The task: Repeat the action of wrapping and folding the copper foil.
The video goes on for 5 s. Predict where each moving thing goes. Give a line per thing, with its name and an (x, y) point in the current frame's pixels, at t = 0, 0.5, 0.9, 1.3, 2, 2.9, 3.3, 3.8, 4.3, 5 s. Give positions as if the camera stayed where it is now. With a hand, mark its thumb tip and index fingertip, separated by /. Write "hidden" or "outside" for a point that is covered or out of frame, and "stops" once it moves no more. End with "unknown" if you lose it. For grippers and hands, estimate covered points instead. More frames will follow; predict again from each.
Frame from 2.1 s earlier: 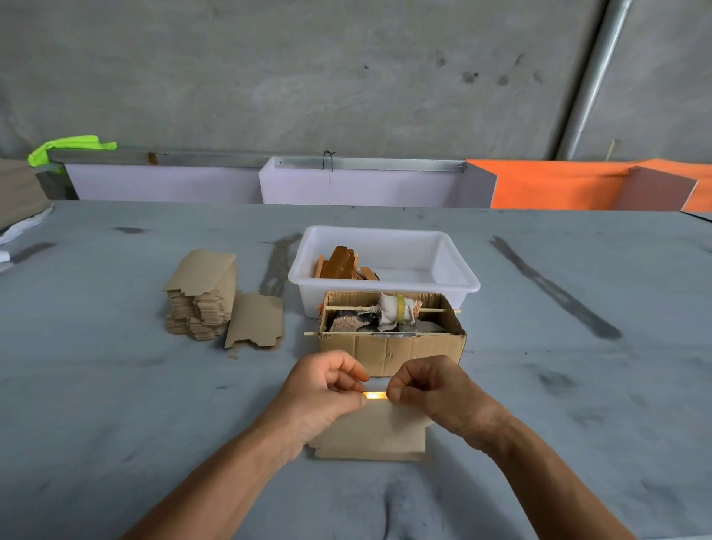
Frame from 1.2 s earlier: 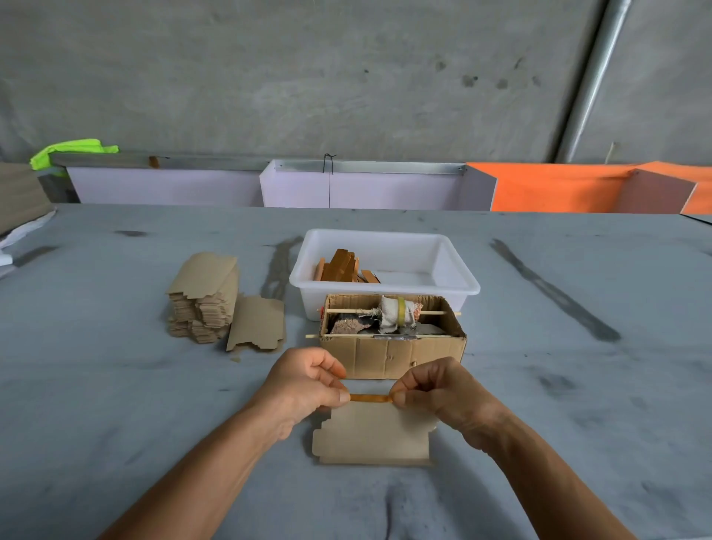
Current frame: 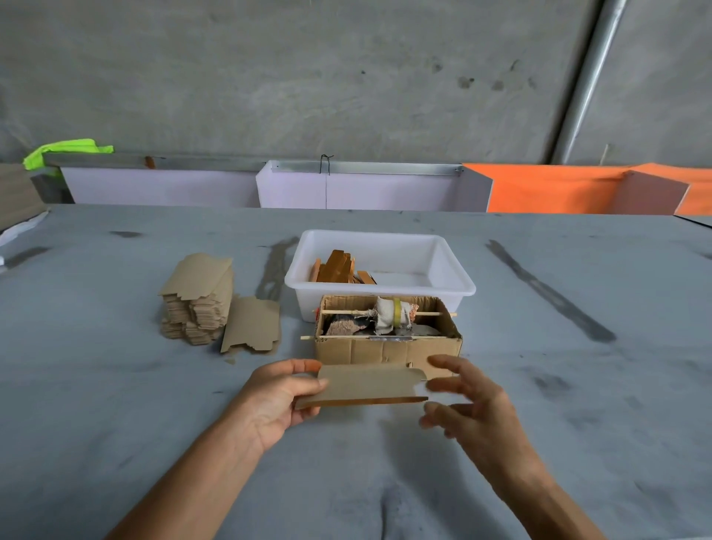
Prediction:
copper foil carton blank: (363, 385) (383, 359) (374, 360) (376, 355) (376, 362) (371, 368) (380, 366) (401, 375) (396, 376) (389, 380)
left hand: (327, 387)/(326, 369) (346, 380)/(350, 364) (350, 362)/(348, 371) (354, 368)/(349, 369) (357, 381)/(356, 371) (372, 385)/(360, 371) (345, 366)/(356, 376) (368, 382)/(370, 388) (371, 398)/(371, 371) (381, 402)/(380, 392)
right hand: (424, 408)/(421, 363) (417, 368)/(411, 382) (416, 369)/(409, 371) (408, 375)/(409, 376) (407, 374)/(422, 361) (392, 381)/(398, 385) (416, 374)/(411, 376) (406, 385)/(402, 372) (399, 402)/(389, 391) (386, 396)/(383, 408)

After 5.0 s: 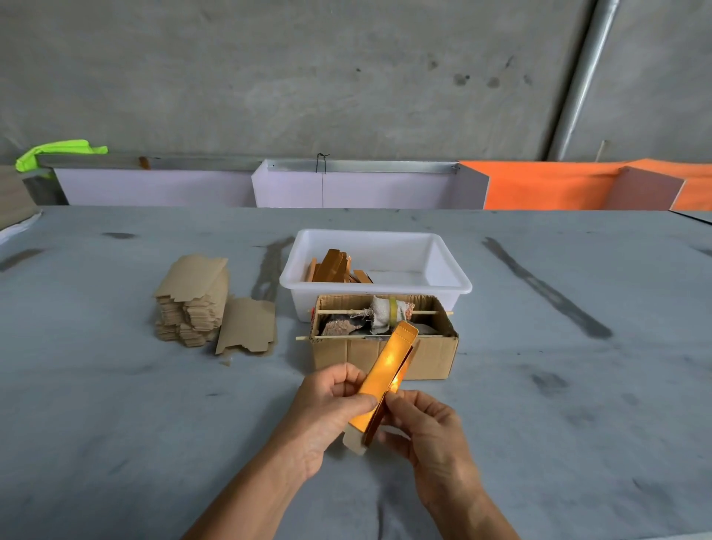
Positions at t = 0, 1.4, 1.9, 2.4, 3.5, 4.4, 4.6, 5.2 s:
copper foil carton blank: (385, 380) (344, 355) (339, 349) (349, 353) (358, 353) stops
left hand: (377, 402)/(376, 393) (345, 365)/(339, 361) (342, 358)/(334, 353) (351, 362)/(340, 356) (358, 360)/(349, 356) stops
right hand: (382, 396)/(378, 409) (417, 311)/(411, 309) (397, 323)/(407, 315) (398, 316)/(407, 311) (391, 341)/(403, 332) (396, 366)/(394, 361) (398, 365)/(393, 355) (399, 363)/(396, 350)

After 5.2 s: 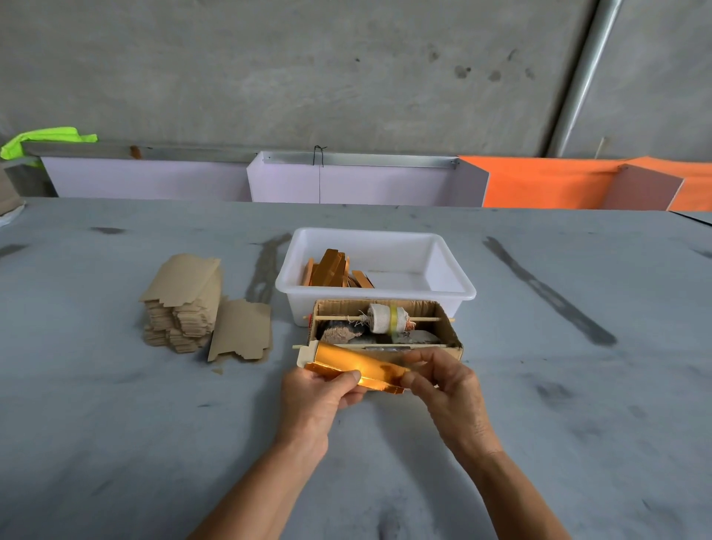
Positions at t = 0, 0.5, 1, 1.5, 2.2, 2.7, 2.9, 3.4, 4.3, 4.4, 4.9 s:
copper foil carton blank: (355, 367) (351, 363) (350, 363) (349, 365) (341, 372) (337, 380) (347, 369) (366, 380) (385, 391) (391, 392) (396, 399)
left hand: (358, 375)/(352, 366) (367, 376)/(362, 365) (362, 374)/(358, 365) (364, 378)/(359, 365) (360, 370)/(357, 366) (358, 372)/(346, 371) (355, 360)/(342, 364) (371, 369)/(351, 368) (381, 376)/(369, 382) (383, 387)/(371, 391) (387, 405)/(372, 408)
right hand: (401, 375)/(398, 362) (369, 386)/(366, 371) (366, 389)/(360, 371) (364, 393)/(360, 370) (359, 402)/(350, 378) (355, 402)/(371, 340) (353, 400)/(393, 336) (370, 393)/(401, 342) (380, 405)/(386, 404) (384, 404)/(392, 408) (388, 392)/(400, 386)

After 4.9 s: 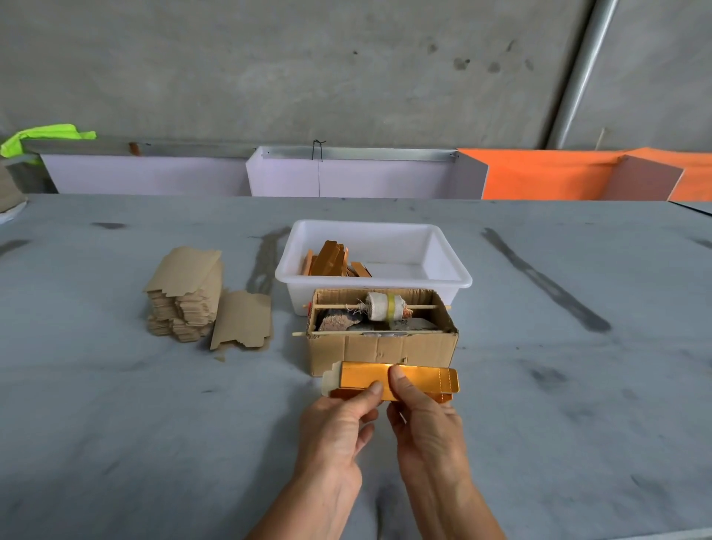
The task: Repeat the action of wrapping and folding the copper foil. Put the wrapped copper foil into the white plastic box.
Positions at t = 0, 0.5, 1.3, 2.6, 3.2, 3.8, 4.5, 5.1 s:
copper foil carton blank: (393, 381) (388, 377) (367, 319) (329, 251) (308, 261) stops
left hand: (384, 388)/(369, 390) (370, 379)/(357, 379) (343, 332)/(332, 328) (307, 267)/(315, 263) (308, 273)/(315, 273) (282, 325)/(292, 321) (223, 362)/(232, 357) (225, 359)/(232, 349)
right hand: (385, 375)/(396, 369) (388, 376)/(398, 379) (370, 321)/(376, 323) (343, 257)/(336, 256) (324, 268)/(318, 269) (277, 263)/(276, 279) (245, 346)/(243, 346) (244, 343)/(239, 342)

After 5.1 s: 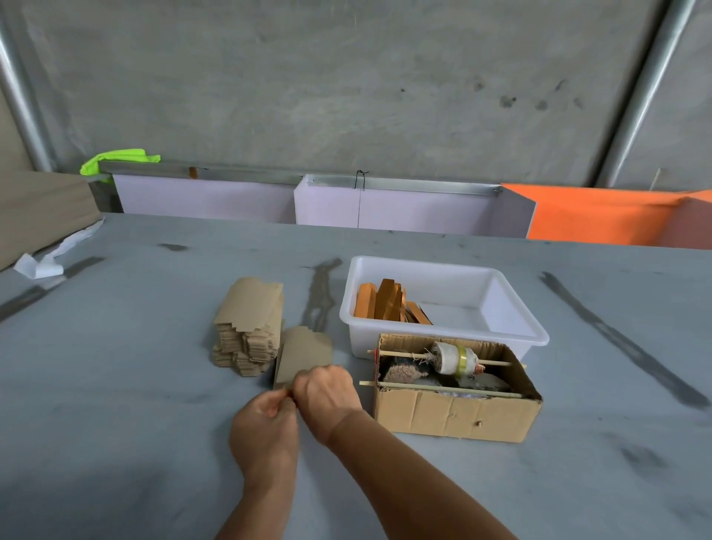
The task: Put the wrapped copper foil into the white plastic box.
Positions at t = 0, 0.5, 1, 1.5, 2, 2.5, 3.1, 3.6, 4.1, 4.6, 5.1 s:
copper foil carton blank: (303, 356) (328, 346) (412, 422) (448, 496) (445, 504) (447, 504) (453, 503) (429, 499) (432, 496) (437, 505) (447, 506)
left hand: (289, 403)/(299, 395) (303, 363)/(273, 343) (369, 390)/(368, 384) (417, 522)/(412, 523) (423, 518)/(414, 534) (417, 535)/(435, 538) (415, 478)/(418, 470) (426, 466)/(419, 446) (409, 461)/(416, 458) (400, 486)/(413, 498) (439, 471)/(437, 459)
right hand: (309, 387)/(302, 384) (363, 350)/(357, 359) (448, 398)/(449, 397) (490, 537)/outside (489, 524)/(491, 530) (496, 538)/outside (515, 524)/(488, 519) (451, 463)/(435, 439) (457, 452)/(445, 452) (477, 501)/(474, 507) (479, 521)/(454, 511)

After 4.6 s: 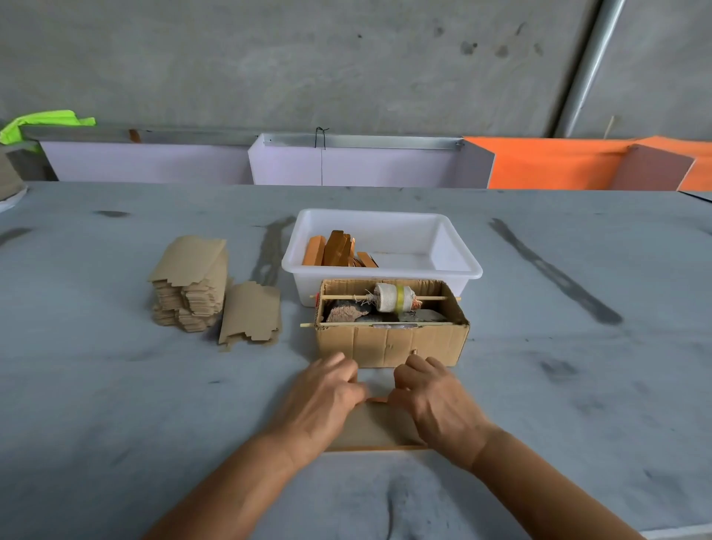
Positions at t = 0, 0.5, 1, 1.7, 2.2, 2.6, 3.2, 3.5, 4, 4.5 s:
copper foil carton blank: (376, 424) (386, 425) (372, 424) (390, 392) (387, 375) (381, 360) (380, 356) (381, 350) (376, 350) (381, 355)
left hand: (339, 411)/(351, 419) (373, 394)/(377, 386) (334, 407)/(349, 384) (350, 399)/(355, 404) (363, 374)/(355, 377) (353, 357)/(350, 371) (353, 360)/(347, 370) (354, 361)/(348, 366) (368, 359)/(350, 341) (371, 359)/(358, 351)
right hand: (411, 417)/(406, 421) (411, 432)/(389, 426) (426, 417)/(400, 410) (424, 407)/(412, 391) (429, 372)/(420, 391) (425, 368)/(418, 371) (417, 369)/(412, 375) (414, 378)/(418, 374) (409, 372)/(430, 351) (395, 371)/(398, 368)

